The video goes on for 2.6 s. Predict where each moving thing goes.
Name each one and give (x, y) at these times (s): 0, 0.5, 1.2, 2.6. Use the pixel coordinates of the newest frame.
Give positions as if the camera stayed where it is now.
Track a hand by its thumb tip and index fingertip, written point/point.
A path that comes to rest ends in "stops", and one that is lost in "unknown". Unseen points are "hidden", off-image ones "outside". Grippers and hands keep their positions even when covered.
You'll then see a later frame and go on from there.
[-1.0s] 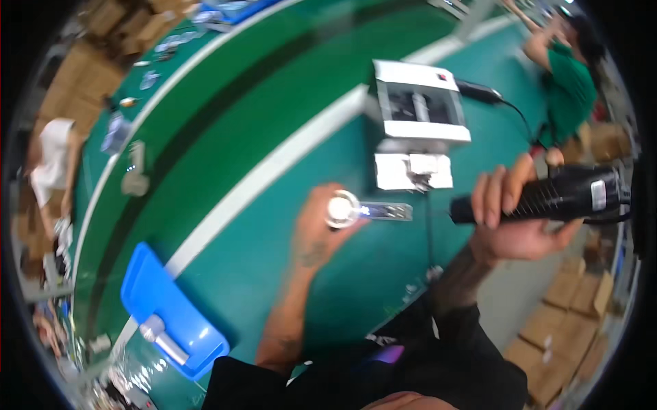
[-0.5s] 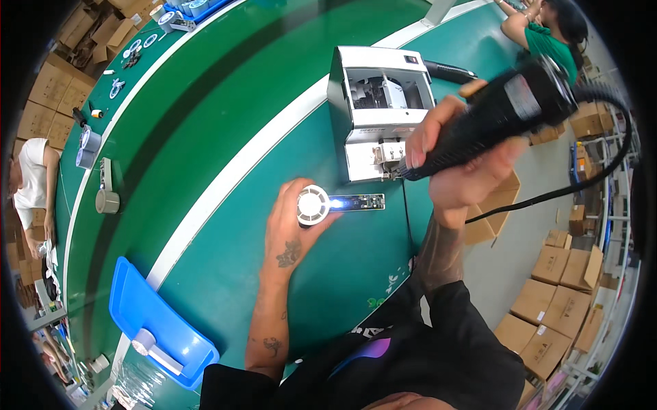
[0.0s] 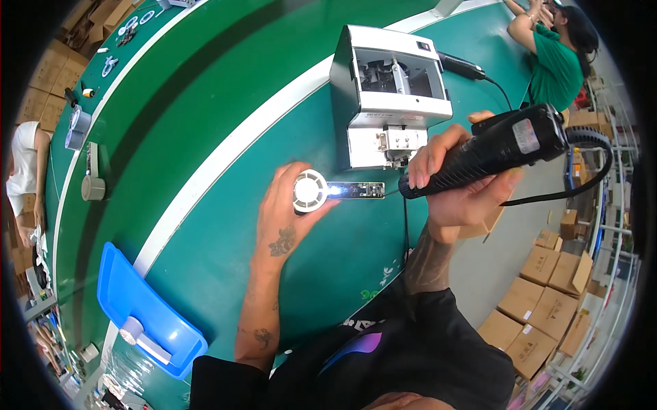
black electric screwdriver: (488, 152) (487, 164) (487, 191) (424, 118)
right hand: (531, 181)/(471, 110) (534, 191)/(480, 118) (519, 238)/(477, 156) (485, 159)/(383, 73)

